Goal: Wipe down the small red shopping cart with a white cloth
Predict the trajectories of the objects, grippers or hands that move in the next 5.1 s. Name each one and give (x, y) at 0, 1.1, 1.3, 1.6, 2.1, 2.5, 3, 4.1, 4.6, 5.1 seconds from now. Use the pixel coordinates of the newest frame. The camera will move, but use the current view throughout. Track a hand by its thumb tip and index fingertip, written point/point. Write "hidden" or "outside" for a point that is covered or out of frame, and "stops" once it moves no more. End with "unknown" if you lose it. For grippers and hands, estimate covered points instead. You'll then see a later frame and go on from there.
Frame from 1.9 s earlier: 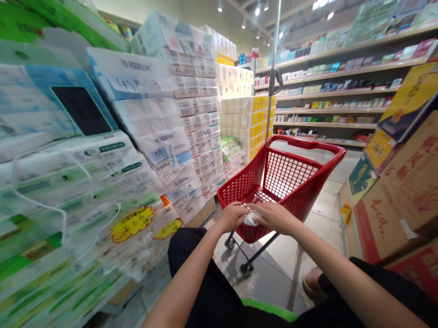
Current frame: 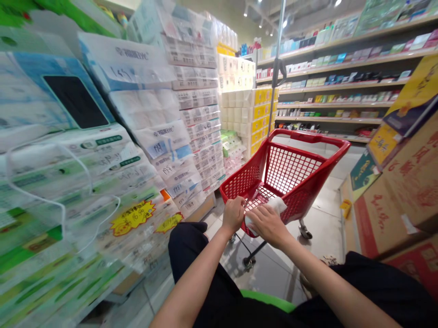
small red shopping cart: (277, 180) (284, 183) (281, 182) (276, 181) (274, 179) (275, 179) (275, 182) (283, 186) (286, 188) (280, 183)
white cloth: (266, 211) (292, 217) (289, 216) (297, 213) (283, 216) (273, 220) (257, 213) (260, 202) (250, 162) (251, 171)
left hand: (241, 206)/(245, 205) (268, 220)/(260, 207) (266, 220)/(260, 208) (265, 219)/(261, 211) (260, 223)/(263, 205) (260, 208)/(262, 201) (281, 224)/(279, 217) (269, 217)/(270, 204) (263, 180)/(259, 168) unknown
right hand: (248, 225)/(245, 215) (264, 218)/(270, 215) (273, 219)/(280, 216) (285, 220)/(289, 215) (260, 214)/(266, 211) (276, 210)/(272, 201) (284, 216)/(278, 207) (284, 221)/(287, 223) (279, 233)/(286, 237) (266, 223)/(274, 226)

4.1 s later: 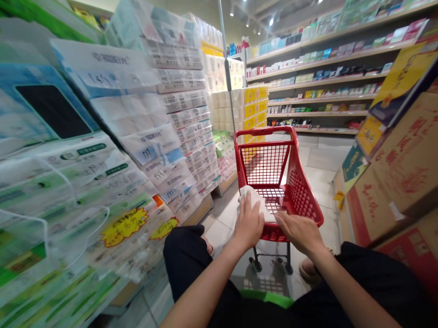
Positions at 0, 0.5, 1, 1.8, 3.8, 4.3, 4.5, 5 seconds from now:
white cloth: (252, 201) (242, 162) (243, 171) (245, 189) (247, 204) (261, 182) (257, 188) (261, 220)
left hand: (261, 216)/(262, 203) (256, 179)/(251, 167) unknown
right hand: (277, 219)/(280, 220) (272, 231)/(278, 234) (259, 222)/(267, 225) (272, 215)/(270, 213) (276, 235)/(281, 237) (276, 235)/(281, 237) (277, 234)/(283, 237) (283, 232)/(281, 223)

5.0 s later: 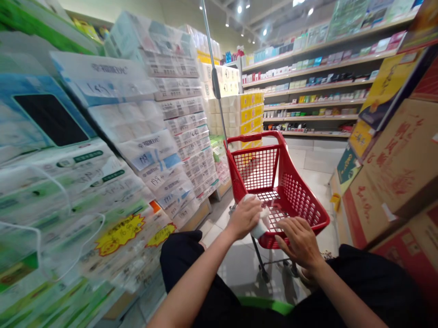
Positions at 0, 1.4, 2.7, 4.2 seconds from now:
small red shopping cart: (268, 190) (247, 182) (245, 187) (265, 184)
white cloth: (259, 223) (238, 218) (249, 238) (298, 178)
left hand: (259, 215)/(265, 211) (255, 220)/(255, 217) (229, 218)/(226, 225) (260, 225)/(255, 220)
right hand: (280, 235)/(278, 226) (252, 228)/(255, 204) (249, 233)/(253, 233) (290, 183)/(288, 178)

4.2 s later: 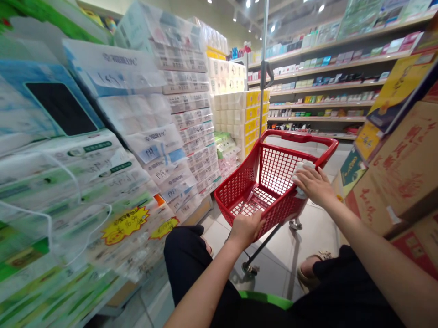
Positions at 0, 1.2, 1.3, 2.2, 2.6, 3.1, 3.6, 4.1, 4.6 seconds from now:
small red shopping cart: (270, 182) (269, 182) (268, 183) (264, 178) (260, 178) (263, 180) (264, 181) (269, 181) (274, 183)
white cloth: (303, 178) (287, 183) (280, 188) (271, 210) (266, 211) (280, 179) (274, 200) (280, 209) (279, 214)
left hand: (264, 222)/(259, 216) (259, 225)/(255, 200) (259, 223)/(256, 196) (263, 220)/(258, 196) (258, 222)/(253, 197) (260, 223)/(252, 193) (261, 226)/(256, 196) (264, 228)/(256, 196) (267, 232)/(261, 199)
right hand: (295, 182)/(293, 177) (280, 194)/(274, 184) (271, 202)/(264, 192) (265, 218)/(263, 213) (256, 208)/(258, 211) (272, 173)/(275, 163) (277, 196)/(267, 188) (271, 199)/(272, 202) (274, 209)/(274, 206)

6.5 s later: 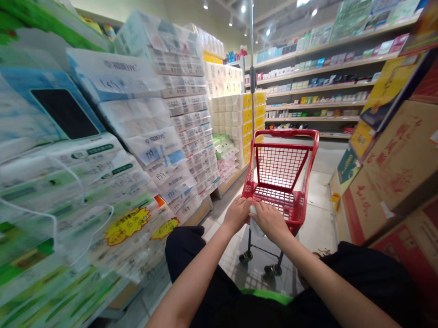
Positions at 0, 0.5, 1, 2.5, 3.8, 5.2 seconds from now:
small red shopping cart: (279, 180) (275, 182) (276, 183) (256, 189) (257, 186) (258, 185)
white cloth: (254, 211) (251, 208) (248, 205) (224, 173) (242, 190) (240, 197)
left hand: (253, 213)/(256, 204) (274, 217)/(271, 210) (252, 215)/(252, 210) (223, 176)/(227, 173) (238, 194)/(245, 184) (238, 199)/(248, 193)
right hand: (251, 214)/(256, 207) (264, 223)/(265, 220) (274, 227)/(273, 220) (280, 222)/(279, 225) (274, 217)/(275, 223) (266, 215)/(270, 222)

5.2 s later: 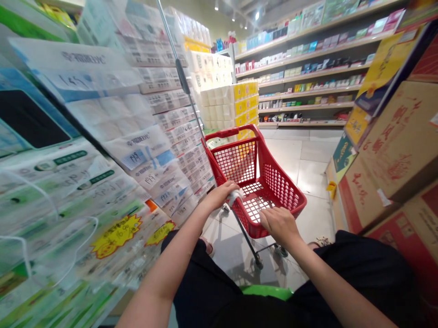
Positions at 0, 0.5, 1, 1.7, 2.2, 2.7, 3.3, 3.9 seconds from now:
small red shopping cart: (252, 182) (249, 178) (252, 180) (243, 181) (242, 179) (242, 179) (240, 181) (244, 182)
white cloth: (235, 196) (236, 198) (237, 200) (240, 220) (250, 216) (248, 220) (255, 224) (245, 233)
right hand: (262, 214)/(266, 221) (265, 217)/(266, 204) (276, 215)/(283, 212) (256, 217)/(261, 213) (261, 215)/(255, 195) (246, 216)/(248, 207) (261, 218)/(253, 212) (253, 232)/(247, 225)

